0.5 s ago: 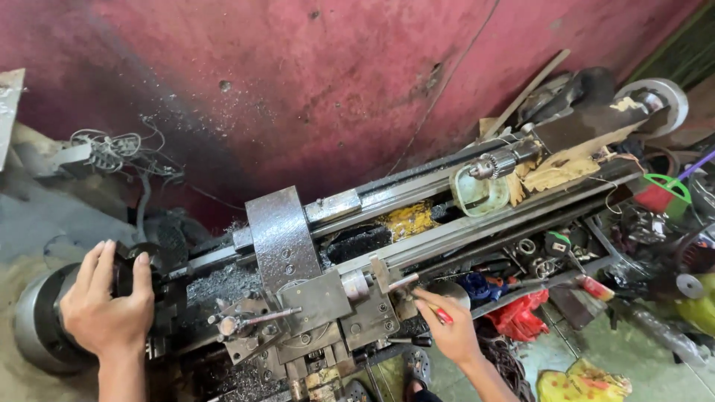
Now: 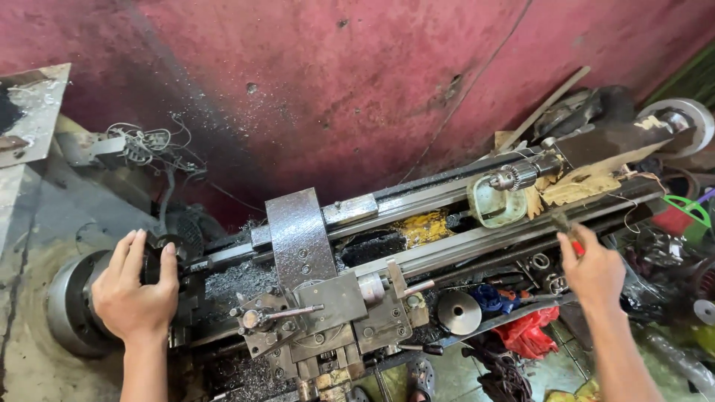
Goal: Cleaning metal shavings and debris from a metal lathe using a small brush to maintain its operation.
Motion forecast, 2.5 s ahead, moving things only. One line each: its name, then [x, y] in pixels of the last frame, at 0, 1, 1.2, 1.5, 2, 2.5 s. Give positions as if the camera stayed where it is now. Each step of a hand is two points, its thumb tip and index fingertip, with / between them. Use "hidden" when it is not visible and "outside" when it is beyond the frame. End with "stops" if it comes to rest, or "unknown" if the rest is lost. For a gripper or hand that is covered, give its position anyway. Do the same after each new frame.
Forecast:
small brush with red handle: [569, 233] [498, 236] [470, 250] [433, 251] [458, 250] [469, 246]
right hand: [561, 237]/[572, 226] [491, 236]/[495, 233] [461, 250]/[465, 250] [430, 246]/[429, 267] [449, 253]/[451, 247] [463, 242]/[467, 241]

